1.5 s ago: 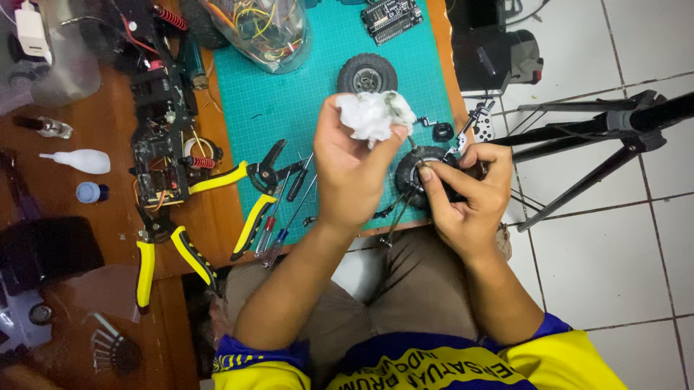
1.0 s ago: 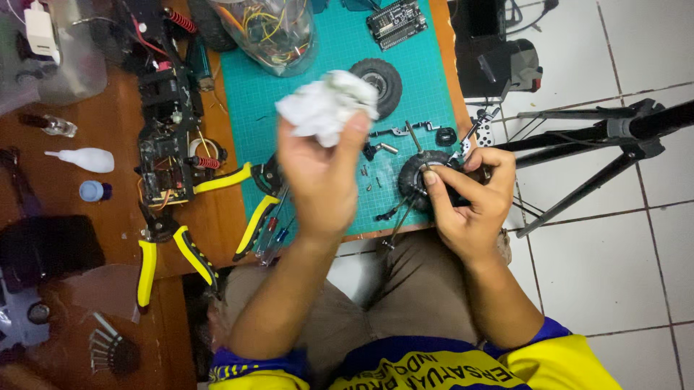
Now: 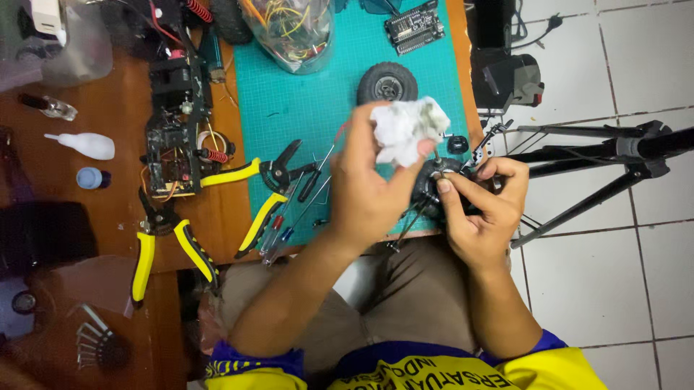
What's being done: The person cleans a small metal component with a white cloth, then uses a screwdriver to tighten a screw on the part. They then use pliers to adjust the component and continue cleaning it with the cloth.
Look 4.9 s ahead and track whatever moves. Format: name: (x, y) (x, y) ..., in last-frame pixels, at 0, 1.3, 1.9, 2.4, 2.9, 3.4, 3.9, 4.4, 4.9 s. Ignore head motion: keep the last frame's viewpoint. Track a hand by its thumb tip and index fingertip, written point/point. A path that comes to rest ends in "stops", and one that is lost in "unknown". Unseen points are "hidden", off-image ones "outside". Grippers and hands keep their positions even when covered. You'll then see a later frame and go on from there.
white cleaning cloth: (409, 129) (411, 159) (419, 164) (413, 160) (400, 150) (424, 158) (413, 165) (410, 154) (419, 165)
left hand: (426, 143)/(395, 115) (413, 170)/(413, 151) (429, 177)/(434, 166) (432, 174)/(435, 163) (414, 159)/(420, 152) (432, 177)/(436, 167) (428, 174)/(423, 162) (417, 167)/(426, 149) (435, 183)/(440, 167)

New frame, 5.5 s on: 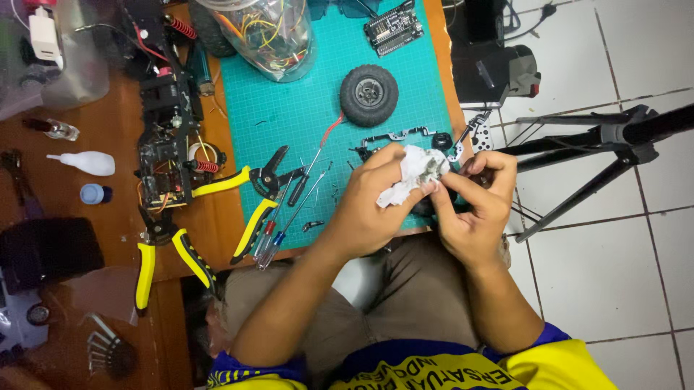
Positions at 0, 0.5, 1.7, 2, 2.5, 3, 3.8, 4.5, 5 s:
white cleaning cloth: (414, 174) (374, 153) (370, 145) (423, 174) (380, 197) (379, 153) (370, 151) (400, 150) (398, 165)
small metal axle shaft with gear: (435, 171) (440, 160) (421, 142) (405, 127) (409, 153) (409, 165) (409, 157) (413, 172) (410, 168)
left hand: (429, 189)/(428, 170) (397, 164)/(402, 156) (386, 151)/(386, 140) (412, 181)/(427, 147) (382, 188)/(391, 159) (402, 164)/(394, 142) (380, 159)/(370, 129) (406, 156)/(404, 140) (411, 179)/(409, 154)

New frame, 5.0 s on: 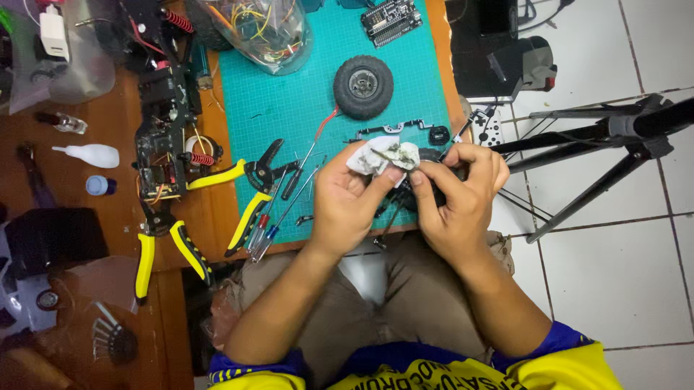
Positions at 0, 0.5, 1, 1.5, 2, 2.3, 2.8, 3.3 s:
white cleaning cloth: (383, 157) (361, 154) (379, 148) (363, 140) (369, 140) (381, 148) (357, 126) (385, 149)
left hand: (396, 171)/(395, 146) (375, 162)/(370, 143) (391, 169)/(385, 140) (379, 156)/(368, 135) (388, 154)/(380, 139) (390, 161)/(387, 148) (365, 149)/(361, 129) (379, 154)/(367, 144)

